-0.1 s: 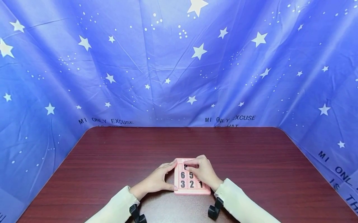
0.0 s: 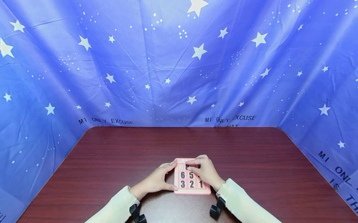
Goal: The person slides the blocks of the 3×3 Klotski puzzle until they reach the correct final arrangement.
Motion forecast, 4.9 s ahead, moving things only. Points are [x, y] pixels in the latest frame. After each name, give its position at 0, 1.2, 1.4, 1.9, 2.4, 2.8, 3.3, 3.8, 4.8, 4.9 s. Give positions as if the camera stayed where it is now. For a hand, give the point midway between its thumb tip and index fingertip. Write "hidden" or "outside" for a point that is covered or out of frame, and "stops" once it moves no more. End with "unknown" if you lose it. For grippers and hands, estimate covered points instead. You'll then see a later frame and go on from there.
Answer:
pink number 6 tile: [183, 175] [183, 175] [183, 175] [183, 175] [183, 175] [183, 176] [183, 174] [183, 172] [183, 167] [183, 167]
right hand: [189, 167] [193, 165] [192, 167] [188, 172] [187, 175] [187, 176] [188, 174] [188, 170] [187, 166] [187, 166]

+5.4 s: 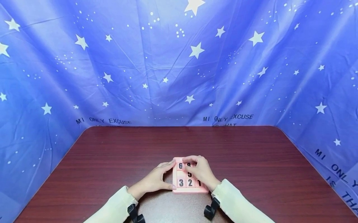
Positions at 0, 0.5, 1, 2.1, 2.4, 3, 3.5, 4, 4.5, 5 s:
pink number 3 tile: [181, 183] [181, 183] [181, 183] [181, 183] [181, 183] [181, 183] [181, 183] [181, 180] [181, 175] [181, 174]
right hand: [185, 165] [183, 167] [183, 174] [186, 184] [187, 184] [187, 184] [187, 184] [186, 181] [186, 176] [186, 174]

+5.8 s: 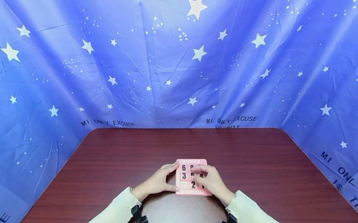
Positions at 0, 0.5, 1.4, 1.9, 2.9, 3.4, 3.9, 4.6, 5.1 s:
pink number 2 tile: [193, 185] [193, 185] [193, 185] [193, 185] [188, 185] [186, 185] stops
right hand: [193, 176] [196, 181] [201, 187] [202, 188] [195, 187] [194, 188] [194, 187] [192, 187] [196, 184]

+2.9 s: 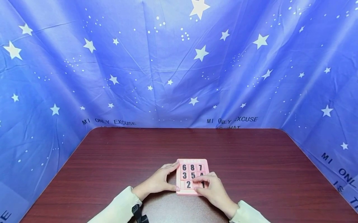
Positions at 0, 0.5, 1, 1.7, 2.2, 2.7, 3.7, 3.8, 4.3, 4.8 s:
right hand: [196, 187] [195, 187] [194, 187] [192, 187] [197, 184] [205, 184] [210, 185] [210, 185] [208, 186] [205, 186]

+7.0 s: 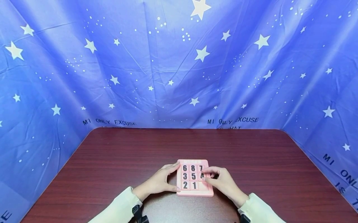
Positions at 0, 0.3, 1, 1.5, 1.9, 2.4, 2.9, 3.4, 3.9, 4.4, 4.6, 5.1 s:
pink number 4 tile: [202, 177] [202, 177] [202, 176] [202, 176] [202, 176] [202, 177] [202, 178] [202, 179] [203, 181] [203, 184] stops
right hand: [205, 177] [206, 177] [209, 177] [210, 177] [209, 178] [209, 179] [209, 180] [209, 181] [210, 182] [211, 184] stops

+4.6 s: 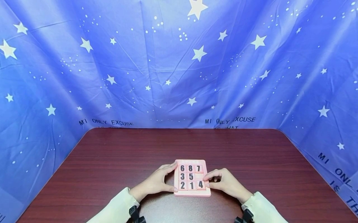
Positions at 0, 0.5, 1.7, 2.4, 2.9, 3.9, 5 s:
pink number 7 tile: [198, 168] [198, 168] [199, 169] [199, 169] [199, 172] [200, 178] [200, 177]
right hand: [208, 184] [207, 185] [206, 170] [204, 171] [205, 173] [205, 176] [195, 167]

